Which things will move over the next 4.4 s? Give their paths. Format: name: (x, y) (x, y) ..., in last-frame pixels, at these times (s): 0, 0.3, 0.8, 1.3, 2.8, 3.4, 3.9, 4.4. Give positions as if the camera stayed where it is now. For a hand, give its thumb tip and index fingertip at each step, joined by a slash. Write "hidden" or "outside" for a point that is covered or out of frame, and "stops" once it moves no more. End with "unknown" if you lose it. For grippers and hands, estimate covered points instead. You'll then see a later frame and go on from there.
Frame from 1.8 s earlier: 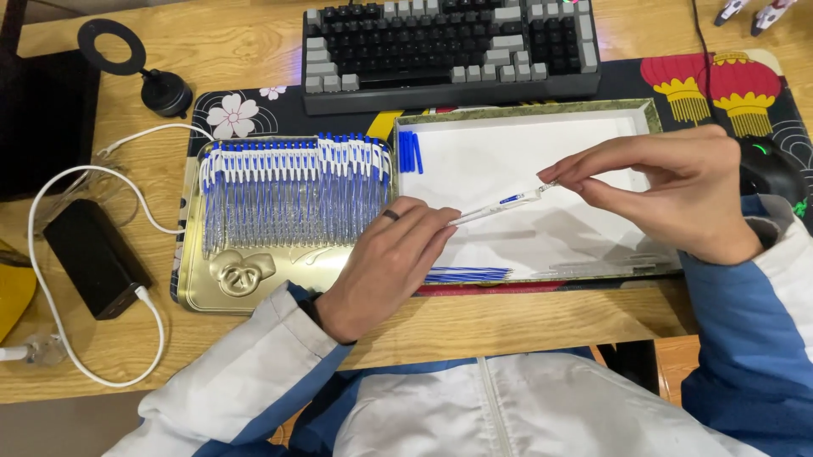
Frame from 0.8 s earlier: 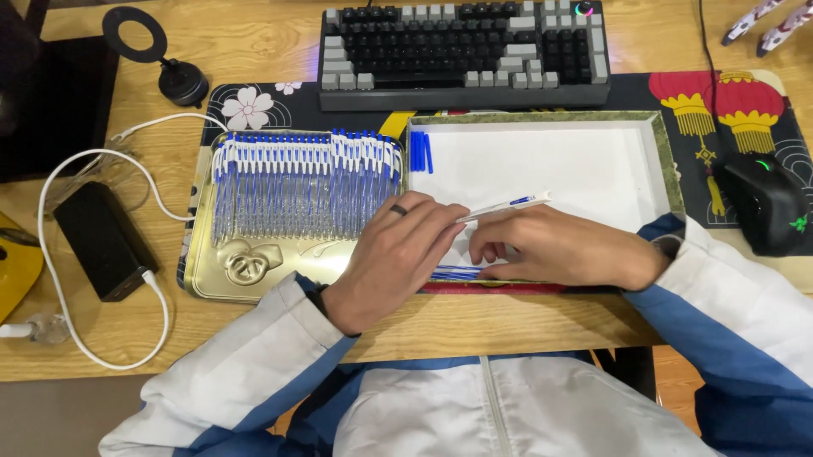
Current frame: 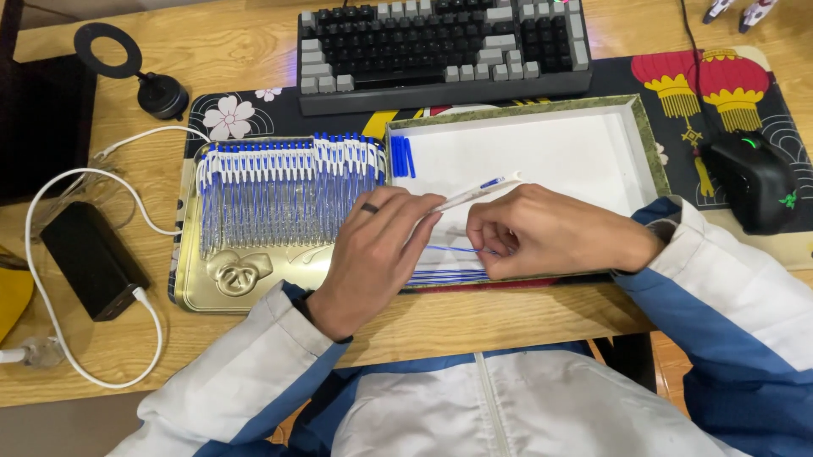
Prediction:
clear pen barrel with white clip: (467, 194) (455, 185) (464, 191) (465, 193) (442, 179) (451, 181) (455, 183) (455, 187)
thin blue ink refill: (453, 249) (522, 215) (627, 120) (608, 125) (430, 187) (438, 187) (442, 189) (443, 192)
left hand: (437, 219)/(447, 202) (427, 211)/(427, 190) (431, 214)/(434, 197) (431, 215)/(434, 197) (420, 205)/(426, 189) stops
right hand: (484, 263)/(496, 259) (507, 238)/(502, 231) (590, 133)/(596, 126) (561, 143)/(566, 138) (457, 180)/(440, 176) (517, 172)/(507, 158) (533, 149)/(523, 153) (529, 155)/(519, 158)

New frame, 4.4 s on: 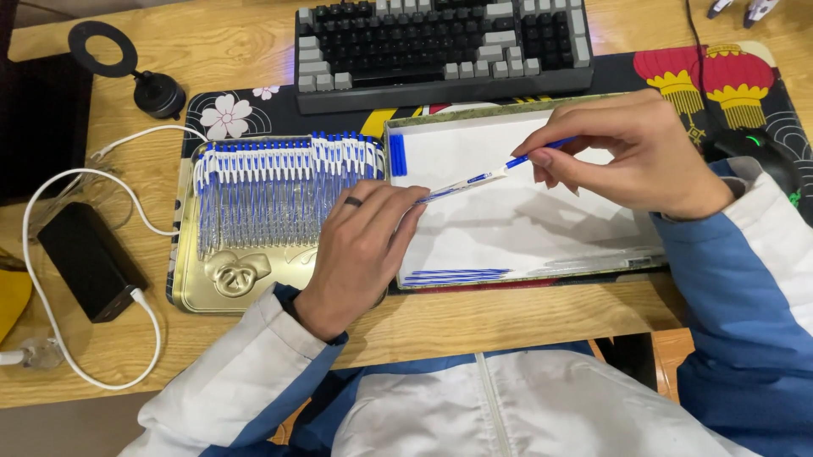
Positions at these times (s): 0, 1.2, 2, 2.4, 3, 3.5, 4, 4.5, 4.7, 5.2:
clear pen barrel with white clip: (455, 187) (459, 189) (462, 192) (464, 207) (459, 193) (460, 200) (465, 218) (473, 216) (472, 217) (348, 155)
thin blue ink refill: (442, 192) (445, 193) (447, 197) (450, 206) (445, 196) (447, 201) (455, 216) (462, 216) (464, 217) (345, 167)
blue pen plunger: (536, 152) (549, 153) (534, 172) (533, 201) (522, 174) (525, 190) (525, 220) (536, 206) (541, 203) (376, 101)
left hand: (421, 210)/(425, 192) (420, 209)/(423, 192) (424, 213)/(427, 193) (428, 215)/(432, 198) (421, 209)/(425, 192) (421, 211)/(424, 195) (431, 219)/(434, 203) (439, 227)/(443, 210) (440, 227)/(444, 213) (344, 204)/(335, 174)
right hand: (530, 154)/(519, 157) (539, 157)/(534, 157) (521, 193)/(497, 171) (540, 207)/(468, 197) (536, 175)/(489, 178) (525, 200)/(474, 186) (530, 226)/(465, 209) (496, 222)/(478, 213) (495, 221)/(482, 217) (511, 157)/(477, 137)

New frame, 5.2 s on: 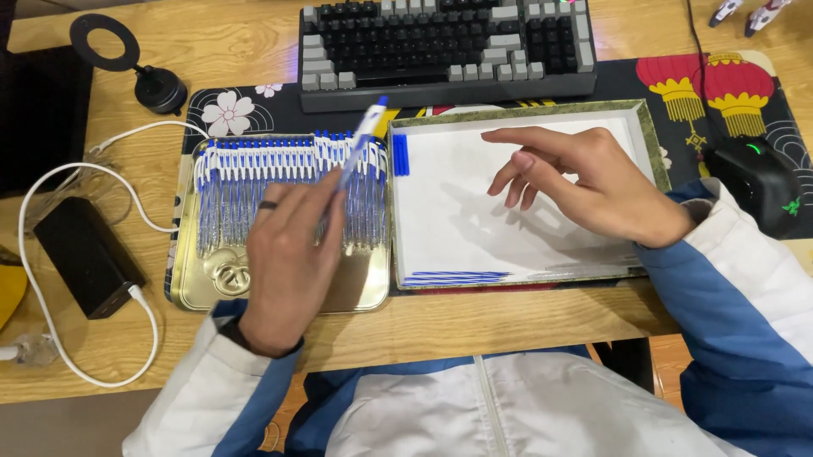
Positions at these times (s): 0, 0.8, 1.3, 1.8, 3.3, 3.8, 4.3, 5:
clear pen barrel with white clip: (354, 155) (305, 179) (303, 179) (310, 181) stops
thin blue ink refill: (349, 168) (304, 190) hidden hidden hidden hidden hidden hidden
blue pen plunger: (382, 102) (310, 133) (303, 132) (310, 134) stops
left hand: (348, 204)/(339, 174) (305, 206)/(293, 191) (308, 204)/(299, 186) (320, 208)/(314, 183) (481, 312)/(469, 286) (463, 294)/(439, 293) (465, 271)/(450, 247) (357, 200)/(362, 243)
right hand: (517, 161)/(483, 140) (503, 190)/(473, 166) (497, 198)/(468, 178) (495, 199)/(468, 182) (566, 253)/(572, 264) (560, 254)/(560, 263) (554, 252)/(557, 261) (679, 94)/(621, 142)

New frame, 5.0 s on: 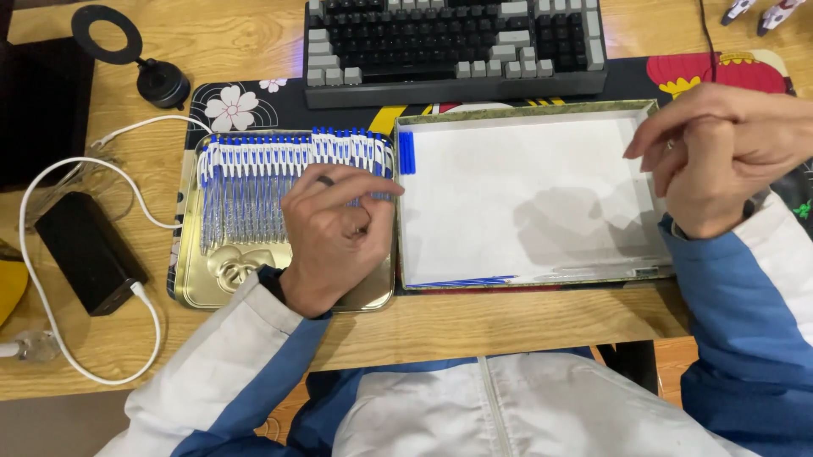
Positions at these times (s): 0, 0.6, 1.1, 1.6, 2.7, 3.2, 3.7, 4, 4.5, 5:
clear pen barrel with white clip: (315, 155) (315, 155) (315, 155) (315, 155) hidden (317, 145) (315, 146) (315, 146) (344, 151) (438, 190)
blue pen plunger: (315, 129) (315, 129) (315, 129) (315, 129) (315, 129) (316, 130) (315, 130) (317, 130) (359, 120) (486, 144)
left hand: (364, 197)/(369, 241) (346, 209)/(382, 223) (392, 177)/(406, 148) (364, 229)/(377, 259) (349, 169)/(346, 144) (319, 165)/(318, 164) (312, 169)/(307, 174) (307, 167)/(306, 186) (334, 169)/(337, 176) (431, 194)/(429, 181)
right hand: (698, 93)/(635, 141) (663, 154)/(631, 171) (604, 137)/(647, 67) (650, 155)/(633, 183) (597, 168)/(563, 197) (559, 173)/(545, 197) (555, 175)/(544, 196) (555, 166)/(549, 194) (557, 145)/(545, 164) (512, 203)/(510, 184)

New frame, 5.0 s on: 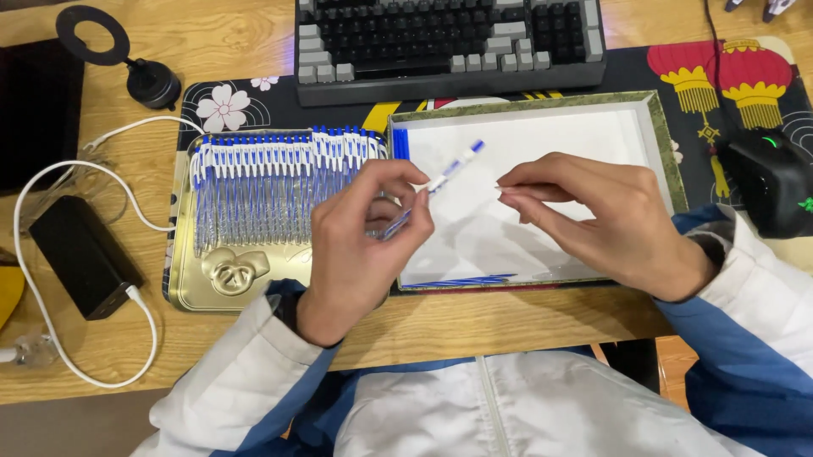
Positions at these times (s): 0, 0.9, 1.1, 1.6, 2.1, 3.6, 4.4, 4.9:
clear pen barrel with white clip: (429, 193) (490, 195) (485, 200) (484, 204) (443, 183) (436, 177) (434, 176) (422, 166)
thin blue ink refill: (422, 199) hidden hidden hidden (439, 187) hidden hidden hidden
blue pen plunger: (478, 146) (510, 158) (511, 166) (525, 144) (538, 122) (401, 140) stops
left hand: (424, 197)/(421, 184) (469, 219)/(485, 180) (478, 217)/(482, 180) (462, 216)/(478, 188) (420, 206)/(441, 171) (423, 197)/(435, 164) (420, 190)/(435, 161) (410, 184)/(421, 152)
right hand: (507, 205)/(504, 186) (504, 215)/(509, 214) (505, 205)/(514, 184) (536, 182)/(524, 178) (562, 129)/(560, 113) (408, 173)/(429, 177) (414, 161)/(425, 162) (431, 165)/(436, 160)

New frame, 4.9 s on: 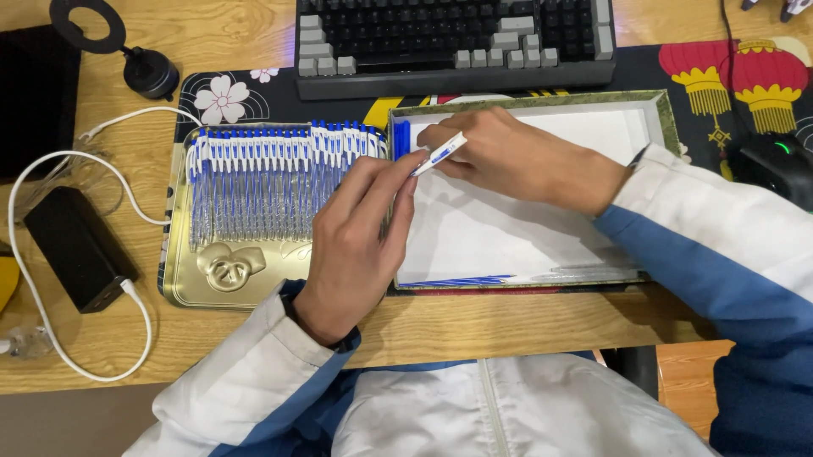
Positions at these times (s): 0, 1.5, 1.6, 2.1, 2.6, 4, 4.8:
clear pen barrel with white clip: (423, 168) (406, 152) (408, 154) (420, 165) (422, 167) (449, 204) (462, 208)
thin blue ink refill: hidden (486, 212) (468, 247) (458, 282) (452, 280) hidden hidden
small metal spring: hidden hidden hidden hidden hidden (585, 121) (617, 116)
left hand: (410, 185)/(422, 153) (380, 166)/(393, 141) (385, 168)/(399, 141) (396, 175)/(409, 151) (398, 178)/(411, 153) (427, 203)/(460, 197) (420, 208)/(467, 198)
right hand: (433, 164)/(438, 159) (511, 218)/(504, 205) (493, 256)/(479, 233) (482, 310)/(440, 272) (479, 300)/(444, 280) (594, 127)/(594, 118) (624, 115)/(636, 91)

